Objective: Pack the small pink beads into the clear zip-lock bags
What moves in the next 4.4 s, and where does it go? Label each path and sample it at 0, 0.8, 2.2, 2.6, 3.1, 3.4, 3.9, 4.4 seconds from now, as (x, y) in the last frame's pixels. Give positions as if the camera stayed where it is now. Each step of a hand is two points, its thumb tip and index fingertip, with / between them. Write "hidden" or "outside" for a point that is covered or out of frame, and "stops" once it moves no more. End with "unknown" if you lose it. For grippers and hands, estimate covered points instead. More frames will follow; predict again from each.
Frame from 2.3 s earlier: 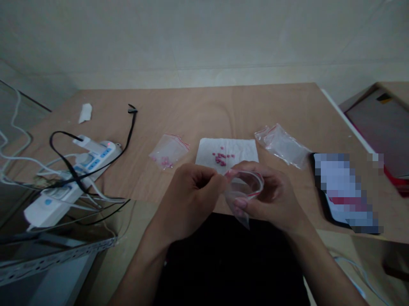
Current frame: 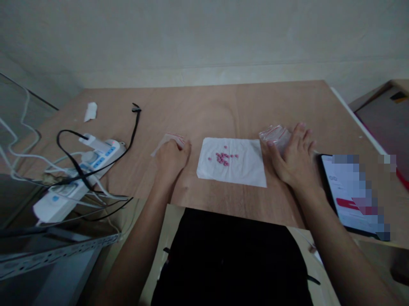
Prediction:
clear zip-lock bag: (170, 142) (187, 157) (236, 184) (247, 185) (275, 149) (284, 137) (294, 123) (278, 142)
left hand: (189, 141)/(182, 151) (197, 151)/(190, 162) (226, 164)/(220, 188) (229, 161)/(215, 185) (229, 147)/(243, 152) (235, 146)/(252, 155) (231, 138)/(229, 152) (236, 148)/(231, 152)
right hand: (268, 142)/(297, 126) (228, 152)/(223, 149) (224, 217)/(228, 154) (225, 197)/(233, 166) (220, 133)/(226, 149) unknown

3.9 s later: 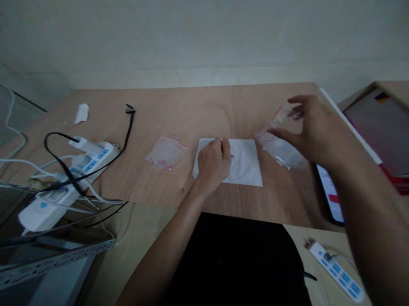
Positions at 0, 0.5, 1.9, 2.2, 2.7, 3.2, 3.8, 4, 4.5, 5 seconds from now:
clear zip-lock bag: (287, 122) (272, 141) hidden hidden hidden hidden hidden hidden hidden hidden
clear zip-lock bag: (166, 152) (166, 152) (208, 164) (219, 167) (222, 165) (228, 167) (236, 173) (247, 166) (231, 171) hidden
left hand: (226, 138)/(225, 152) (232, 148)/(227, 152) (195, 156)/(192, 155) (220, 155)/(220, 160) (224, 157)/(223, 171) (220, 168)/(218, 180) (223, 165)/(220, 182) (215, 148)/(217, 168) (227, 148)/(234, 145) unknown
right hand: (265, 132)/(285, 101) (258, 145)/(271, 131) (213, 157)/(211, 159) (226, 163)/(214, 158) (225, 173)/(210, 163) (242, 161)/(235, 167) (226, 209)/(227, 142) (232, 186)/(231, 150) (220, 138)/(237, 157) unknown

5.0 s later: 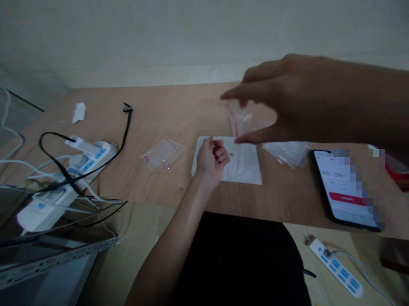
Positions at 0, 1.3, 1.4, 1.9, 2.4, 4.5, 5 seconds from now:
clear zip-lock bag: (158, 154) (166, 147) (167, 146) (179, 142) (230, 168) (233, 134) (267, 138)

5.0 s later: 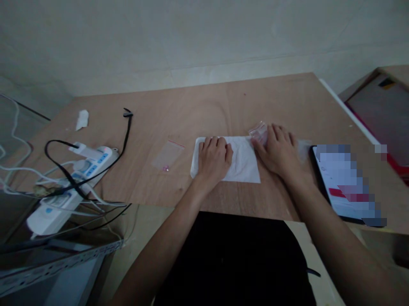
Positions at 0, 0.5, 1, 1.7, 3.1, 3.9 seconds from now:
clear zip-lock bag: (168, 156) (177, 154) (173, 154) (173, 156) (223, 154) (230, 163)
left hand: (230, 145)/(229, 152) (181, 154)/(177, 146) (179, 154)/(178, 148) (182, 156)/(182, 155) (231, 148)/(231, 153) (221, 157)/(216, 172)
right hand: (254, 138)/(268, 126) (257, 134)/(291, 112) (170, 194)/(171, 197) (175, 192)/(173, 194) (230, 154)/(222, 146) (232, 171)/(227, 138)

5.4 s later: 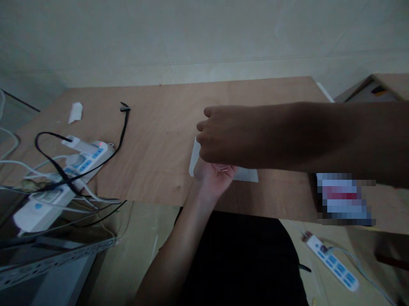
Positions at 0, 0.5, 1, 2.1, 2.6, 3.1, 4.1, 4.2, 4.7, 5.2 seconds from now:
stack of clear zip-lock bags: (279, 144) (279, 144) (279, 144) (276, 130) (211, 122) (146, 149) (142, 149) stops
clear zip-lock bag: hidden hidden hidden hidden hidden hidden (130, 164) (137, 171) (188, 204) (203, 196)
left hand: (212, 146)/(220, 138) (212, 145)/(225, 135) (214, 129)/(217, 143) (230, 131)/(228, 137) (199, 135)/(202, 136) (140, 154)/(136, 152) (112, 154)/(120, 152) (118, 157)/(126, 157) (186, 181)/(181, 194) (193, 179)/(198, 193)

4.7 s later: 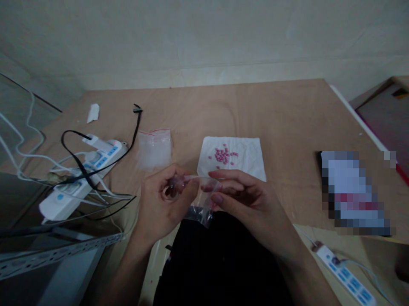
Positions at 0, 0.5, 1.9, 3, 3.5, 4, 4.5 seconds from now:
clear zip-lock bag: (199, 201) (213, 194) (207, 175) (228, 160) (240, 163) (243, 167) (246, 166)
left hand: (197, 180)/(192, 191) (204, 177)/(208, 191) (228, 178)/(214, 165) (243, 166)/(223, 150) (229, 150)/(227, 157) (234, 157)/(230, 161) (239, 159)/(236, 159)
right hand: (213, 196)/(211, 175) (226, 188)/(234, 190) (233, 153)/(226, 157) (242, 157)/(239, 160) (250, 152)/(251, 155) (242, 157)/(244, 160) (253, 157)/(256, 163)

